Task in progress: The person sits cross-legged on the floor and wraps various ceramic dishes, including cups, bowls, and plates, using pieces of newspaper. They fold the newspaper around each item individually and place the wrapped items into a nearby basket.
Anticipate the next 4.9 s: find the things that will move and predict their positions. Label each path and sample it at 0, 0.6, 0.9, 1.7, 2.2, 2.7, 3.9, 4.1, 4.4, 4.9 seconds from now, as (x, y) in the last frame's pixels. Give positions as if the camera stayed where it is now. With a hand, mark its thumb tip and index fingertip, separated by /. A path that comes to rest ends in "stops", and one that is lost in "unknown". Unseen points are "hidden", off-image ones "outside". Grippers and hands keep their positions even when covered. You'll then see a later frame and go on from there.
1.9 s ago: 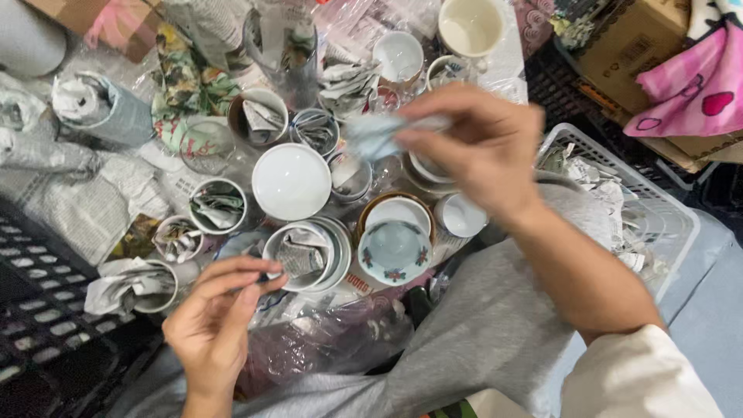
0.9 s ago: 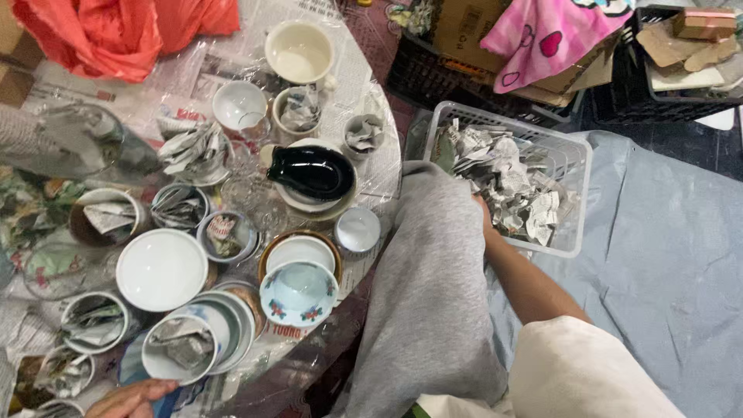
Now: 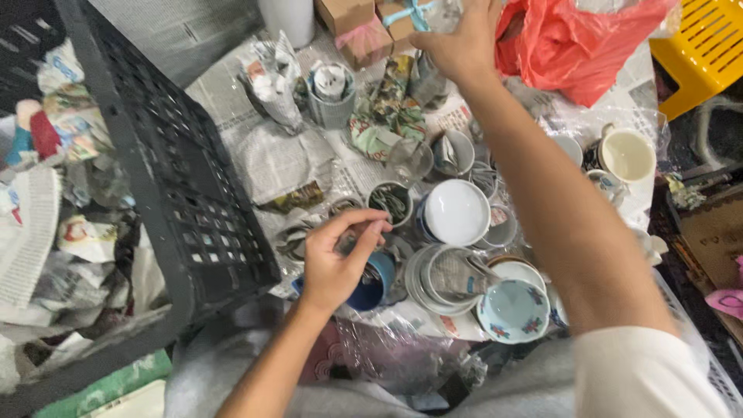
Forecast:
newspaper sheet with red SAIGON masthead: (430, 77) (437, 43) (458, 115) (345, 215) (346, 225) (373, 242) (459, 313) (462, 310) (467, 287) (474, 271)
left hand: (377, 228)/(382, 216) (373, 212)/(380, 200) (386, 231)/(407, 204) (360, 239)/(350, 199) (380, 272)/(325, 209) (397, 292)/(324, 225) (401, 322)/(367, 279) (404, 326)/(377, 274) (402, 326)/(370, 268) (395, 309)/(368, 274)

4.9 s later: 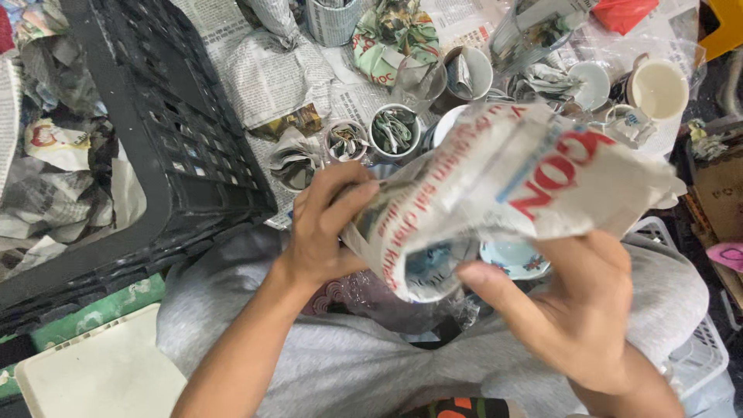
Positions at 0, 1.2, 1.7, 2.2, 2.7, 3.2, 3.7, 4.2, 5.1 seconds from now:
newspaper sheet with red SAIGON masthead: (488, 197) (473, 211) (477, 212) (434, 172) (425, 171) (422, 192) (326, 152) (304, 172) (348, 174)
left hand: (399, 234)/(373, 186) (406, 294)/(417, 214) (407, 288)/(417, 212) (400, 263)/(402, 178) (396, 271)/(396, 182) (385, 292)/(392, 206) (279, 236)/(322, 189) (279, 183)/(351, 157) (302, 191)/(357, 168)
right hand: (469, 263)/(497, 213) (471, 377)/(440, 299) (501, 344)/(458, 315) (522, 266)/(528, 246) (526, 299)/(512, 258) (524, 289)/(529, 212) (425, 296)/(433, 210) (369, 300)/(345, 304) (386, 336)/(416, 221)

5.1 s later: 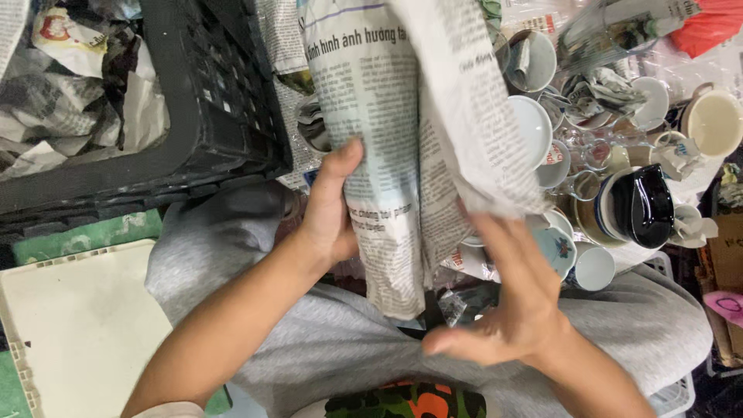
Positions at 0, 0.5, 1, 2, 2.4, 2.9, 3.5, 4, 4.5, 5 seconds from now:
tall clear drinking glass: hidden hidden hidden (395, 160) (382, 163) (396, 157) (428, 146) hidden outside outside
newspaper sheet with red SAIGON masthead: (406, 134) (465, 127) (498, 128) (527, 146) (537, 147) (526, 104) (543, 83) (462, 128) (419, 227) (400, 249)
left hand: (351, 143)/(407, 132) (358, 145)/(414, 135) (364, 135)/(411, 133) (367, 133)/(408, 126) (364, 133)/(408, 128) (346, 147)/(417, 136) (348, 141)/(395, 119) (367, 137)/(376, 112) (371, 198)/(379, 171) (389, 235)/(405, 203)
right hand: (415, 317)/(475, 202) (508, 228)/(543, 186) (556, 214)/(595, 180) (665, 231)/(699, 203) (713, 223)/(701, 194) (449, 233)/(527, 164) (424, 223)/(509, 89) outside (742, 25)/outside (669, 36)/(727, 18)

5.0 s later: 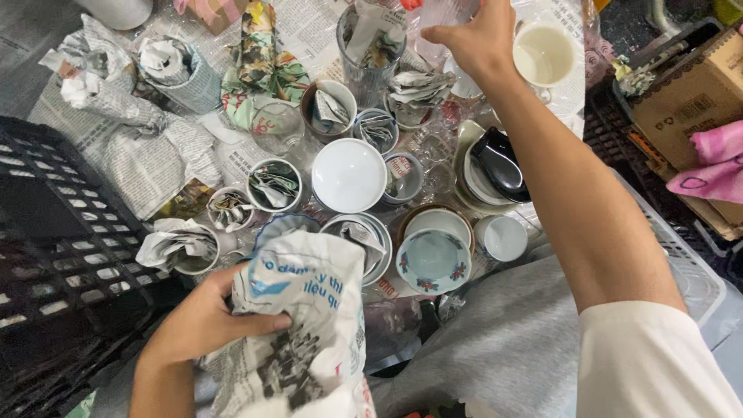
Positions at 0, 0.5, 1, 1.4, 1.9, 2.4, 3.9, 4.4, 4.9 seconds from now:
tall clear drinking glass: (447, 33) (368, 50) (368, 50) (368, 50) (368, 50) (368, 50) (368, 50) hidden hidden
newspaper sheet with red SAIGON masthead: (300, 331) (304, 343) (329, 344) (340, 252) (351, 242) (386, 258) (367, 319) (379, 299) (345, 286)
left hand: (280, 326)/(287, 286) (271, 311)/(275, 264) (262, 299)/(231, 228) (212, 301)/(136, 273) (283, 333)/(270, 309) (286, 315)/(274, 289) (247, 384)/(309, 264) (329, 331)/(331, 294) (286, 299)/(285, 275)
right hand: (428, 32)/outside (445, 69)/(479, 7) (413, 278)/(396, 271) (449, 232)/(435, 207) (443, 198)/(436, 185) (460, 183)/(458, 177) (431, 261)/(406, 218) (429, 230)/(425, 174) (418, 277)/(398, 230)

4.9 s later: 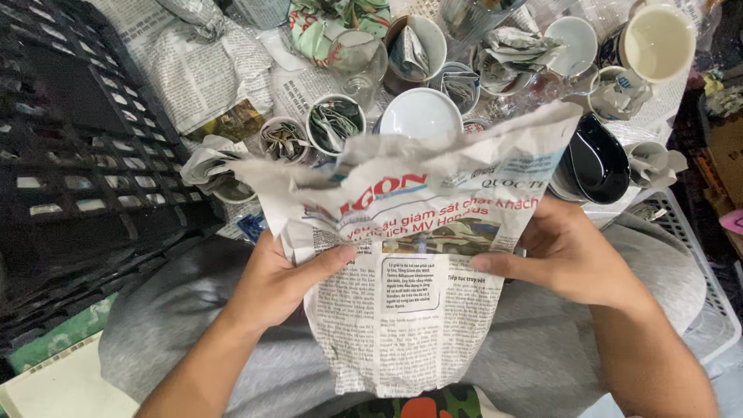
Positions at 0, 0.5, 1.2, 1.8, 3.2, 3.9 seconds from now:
newspaper sheet with red SAIGON masthead: (409, 255) (429, 324) (431, 348) (427, 345) (433, 304) (422, 329)
left hand: (347, 253)/(349, 227) (336, 304)/(354, 307) (406, 349)/(430, 321) (392, 333)/(413, 321) (401, 337)/(444, 321) (372, 353)/(401, 319)
right hand: (486, 264)/(475, 210) (521, 251)/(507, 263) (467, 311)/(447, 259) (440, 331)/(423, 288) (451, 312)/(446, 245) (452, 352)/(444, 327)

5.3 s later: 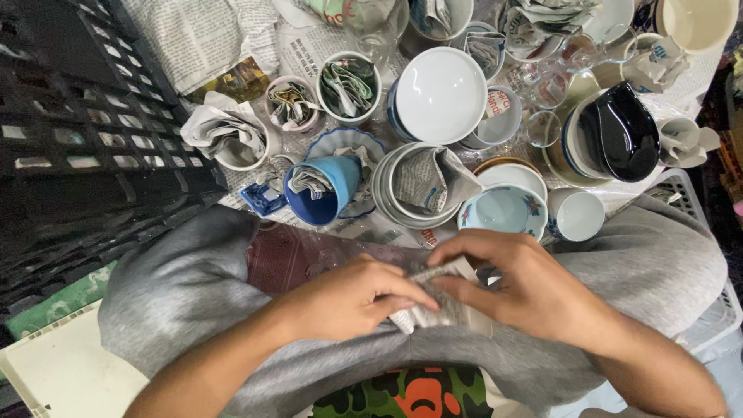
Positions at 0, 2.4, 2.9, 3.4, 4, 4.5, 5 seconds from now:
small bundle wrapped in colorful newspaper: hidden outside outside outside outside outside (387, 229)
left hand: (409, 311)/(432, 309) (415, 301)/(435, 266) (415, 306)/(433, 267) (391, 305)/(424, 260) (362, 285)/(403, 242) (315, 196)/(341, 149) (348, 248)/(369, 191)

